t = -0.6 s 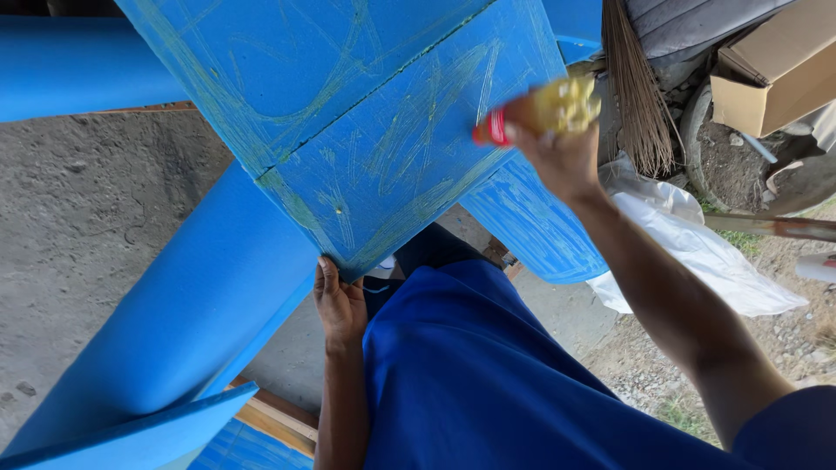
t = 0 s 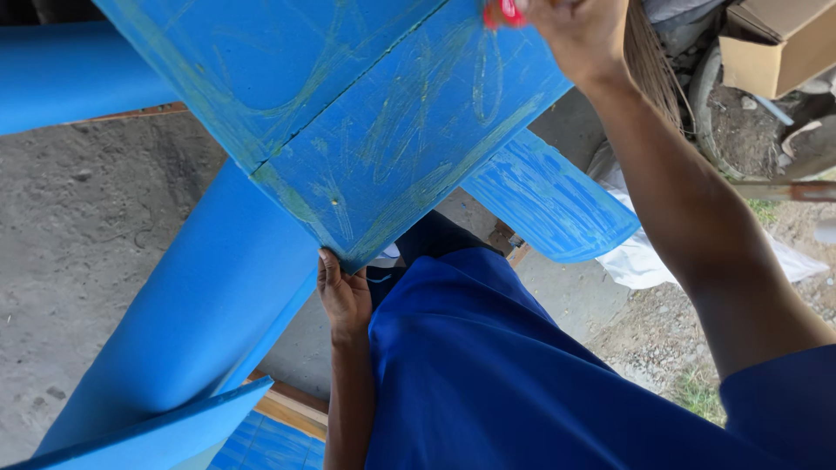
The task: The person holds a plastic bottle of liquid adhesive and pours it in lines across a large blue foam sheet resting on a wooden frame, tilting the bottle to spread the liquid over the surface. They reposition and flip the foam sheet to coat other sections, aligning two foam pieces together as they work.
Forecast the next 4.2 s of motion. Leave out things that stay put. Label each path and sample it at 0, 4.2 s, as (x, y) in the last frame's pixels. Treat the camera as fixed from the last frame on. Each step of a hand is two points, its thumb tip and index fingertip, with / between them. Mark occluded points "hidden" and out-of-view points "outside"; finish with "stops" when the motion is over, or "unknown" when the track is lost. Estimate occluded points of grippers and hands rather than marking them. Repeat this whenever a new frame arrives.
plastic Coca-Cola bottle of adhesive with red cap: (520, 8) outside
left hand: (314, 253)/(330, 238) (43, 46)/(87, 26)
right hand: (536, 26)/(551, 15) outside

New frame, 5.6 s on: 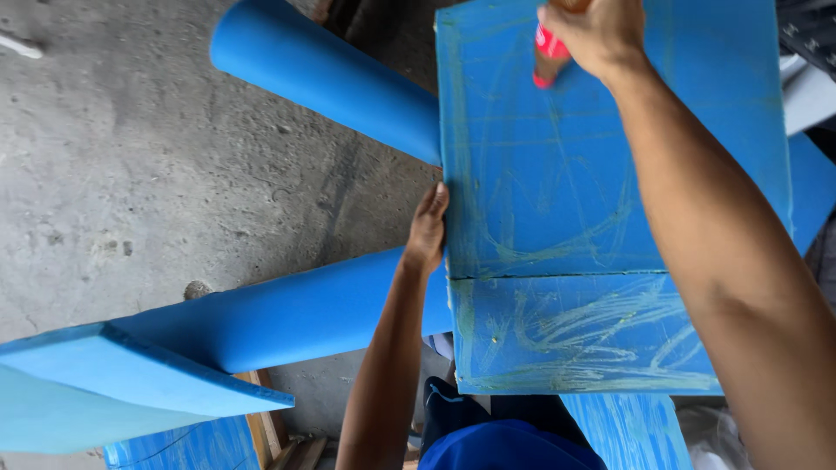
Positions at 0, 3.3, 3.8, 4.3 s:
plastic Coca-Cola bottle of adhesive with red cap: (559, 29) hidden outside outside
left hand: (441, 183)/(446, 177) (416, 201)/(413, 189) (416, 185)/(411, 171) (412, 184)/(410, 168)

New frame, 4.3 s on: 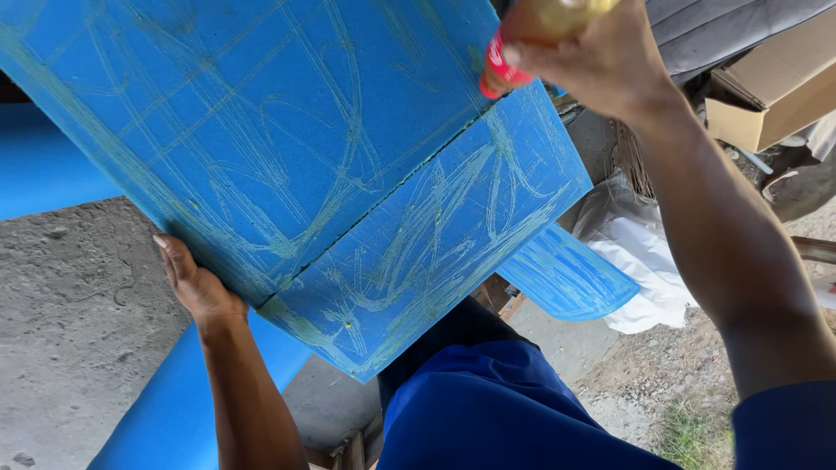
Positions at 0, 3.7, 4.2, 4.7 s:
plastic Coca-Cola bottle of adhesive with red cap: (542, 29) (221, 119) (150, 119) (178, 129)
left hand: (159, 243)/(164, 216) (208, 217)/(207, 191) (210, 213)/(214, 190) (200, 211)/(200, 184)
right hand: (519, 62)/(538, 19) (209, 178)/(216, 153) (120, 138)/(126, 104) (142, 132)/(156, 112)

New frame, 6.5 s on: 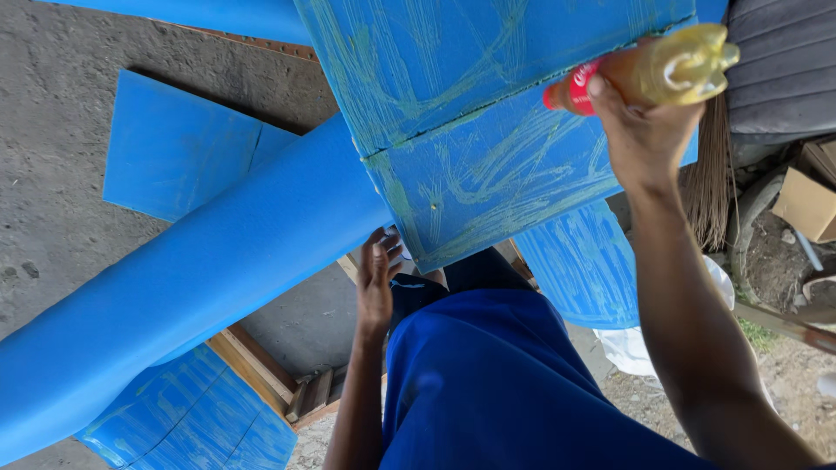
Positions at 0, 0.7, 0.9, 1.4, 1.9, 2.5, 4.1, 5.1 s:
plastic Coca-Cola bottle of adhesive with red cap: (640, 76) (602, 125) (650, 115) (626, 117) (446, 126) (680, 61) outside outside
left hand: (374, 245)/(381, 227) (431, 228)/(415, 218) (446, 210)/(435, 199) (439, 204)/(428, 201) (317, 310)/(315, 320) (362, 270)/(361, 264) (313, 27)/(329, 35) (312, 59)/(326, 54)
right hand: (596, 84)/(629, 59) (567, 142)/(599, 96) (610, 122)/(645, 90) (584, 128)/(622, 92) (411, 159)/(425, 105) (625, 70)/(669, 42) outside outside

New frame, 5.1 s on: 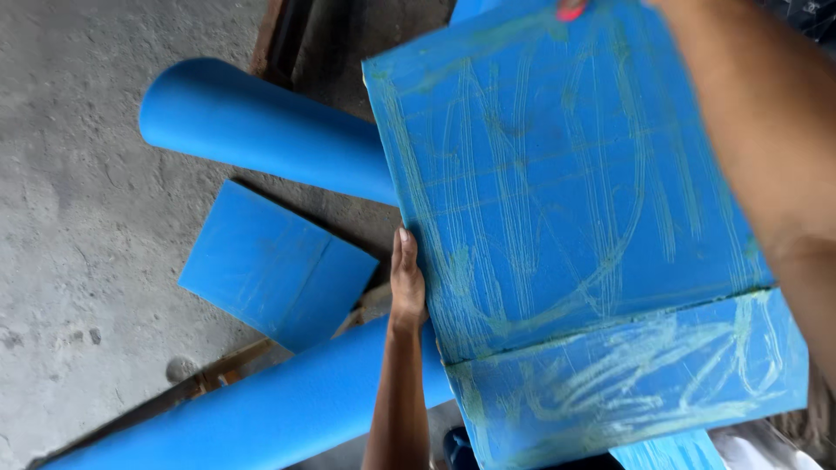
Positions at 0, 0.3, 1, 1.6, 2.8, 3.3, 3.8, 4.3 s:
plastic Coca-Cola bottle of adhesive with red cap: (573, 8) (657, 72) (612, 56) outside hidden (614, 231) (737, 288) (617, 321)
left hand: (404, 234)/(412, 216) (401, 231)/(397, 223) (410, 237)/(411, 216) (414, 226)/(415, 203) (407, 246)/(411, 220) (397, 242)/(405, 216) (406, 296)/(414, 264) (393, 296)/(391, 260)
right hand: (535, 31)/(549, 18) (652, 63)/(661, 49) (587, 56)/(604, 41) outside unknown

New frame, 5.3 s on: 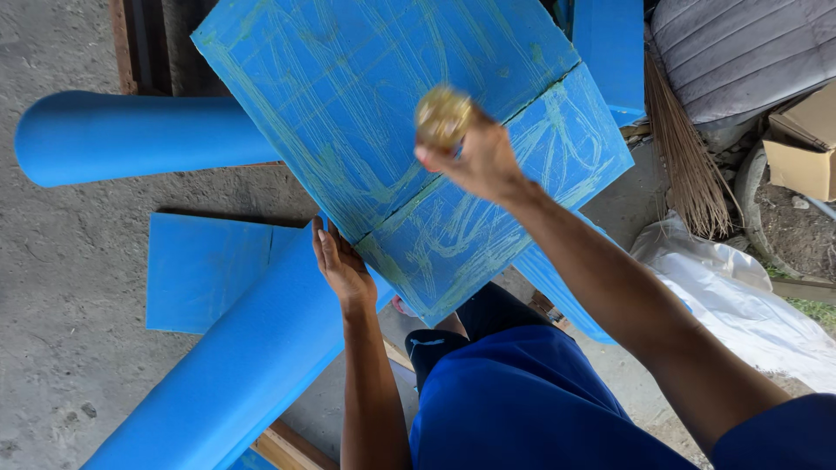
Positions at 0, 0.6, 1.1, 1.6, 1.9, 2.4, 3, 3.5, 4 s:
plastic Coca-Cola bottle of adhesive with red cap: (443, 124) (382, 188) (294, 55) (325, 168) (471, 140) (587, 89) (402, 213) (335, 244) (247, 290)
left hand: (321, 236)/(314, 220) (326, 217)/(321, 206) (345, 227)/(332, 216) (346, 234)/(336, 221) (336, 231)/(327, 219) (333, 292)/(322, 278) (353, 345)/(343, 337) (483, 453)/(490, 432) outside
right hand: (431, 137)/(451, 95) (384, 191)/(384, 153) (278, 79)/(286, 74) (322, 179)/(329, 161) (454, 179)/(457, 146) (614, 69)/(575, 67) (424, 169)/(388, 206) (359, 200)/(315, 257) (252, 250)/(226, 297)

